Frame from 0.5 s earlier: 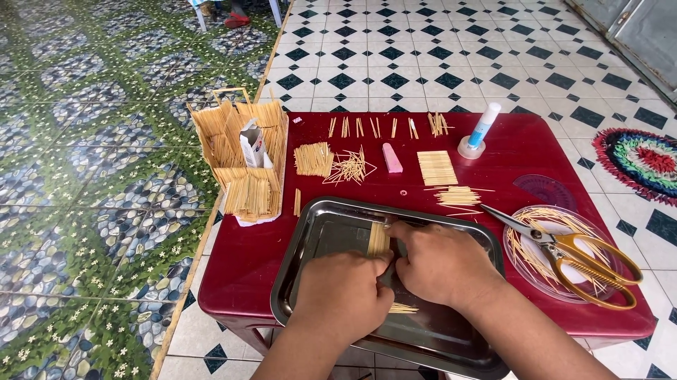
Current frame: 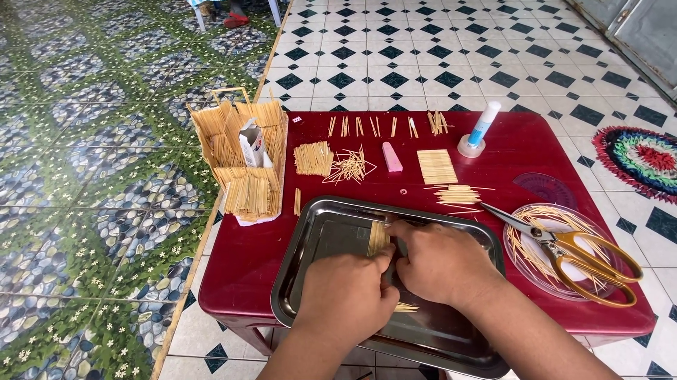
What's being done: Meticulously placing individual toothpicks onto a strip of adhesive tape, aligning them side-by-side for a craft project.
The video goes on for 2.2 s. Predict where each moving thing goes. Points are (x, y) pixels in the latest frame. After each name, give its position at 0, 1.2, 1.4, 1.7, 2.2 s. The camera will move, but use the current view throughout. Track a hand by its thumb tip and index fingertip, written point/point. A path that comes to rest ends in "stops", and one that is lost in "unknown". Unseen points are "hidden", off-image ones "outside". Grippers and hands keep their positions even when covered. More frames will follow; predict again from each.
left hand: (380, 286)/(387, 263) (378, 284)/(390, 262) (378, 285)/(389, 261) (361, 252)/(373, 231) (295, 255)/(304, 227)
right hand: (405, 258)/(386, 231) (404, 262)/(388, 230) (404, 261)/(388, 227) (459, 239)/(434, 213) (495, 255)/(497, 250)

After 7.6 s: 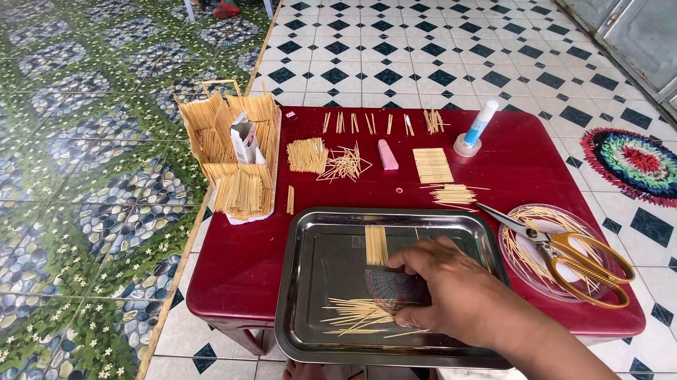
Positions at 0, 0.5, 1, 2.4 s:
translucent purple protractor: (396, 289) (512, 170) (546, 179) (552, 193)
small bunch of loose toothpicks: (362, 315) (362, 315) (362, 315) (379, 311)
right hand: (401, 322)/(392, 269) (524, 185)/(519, 172) (558, 186)/(558, 174) (416, 285)/(404, 272)

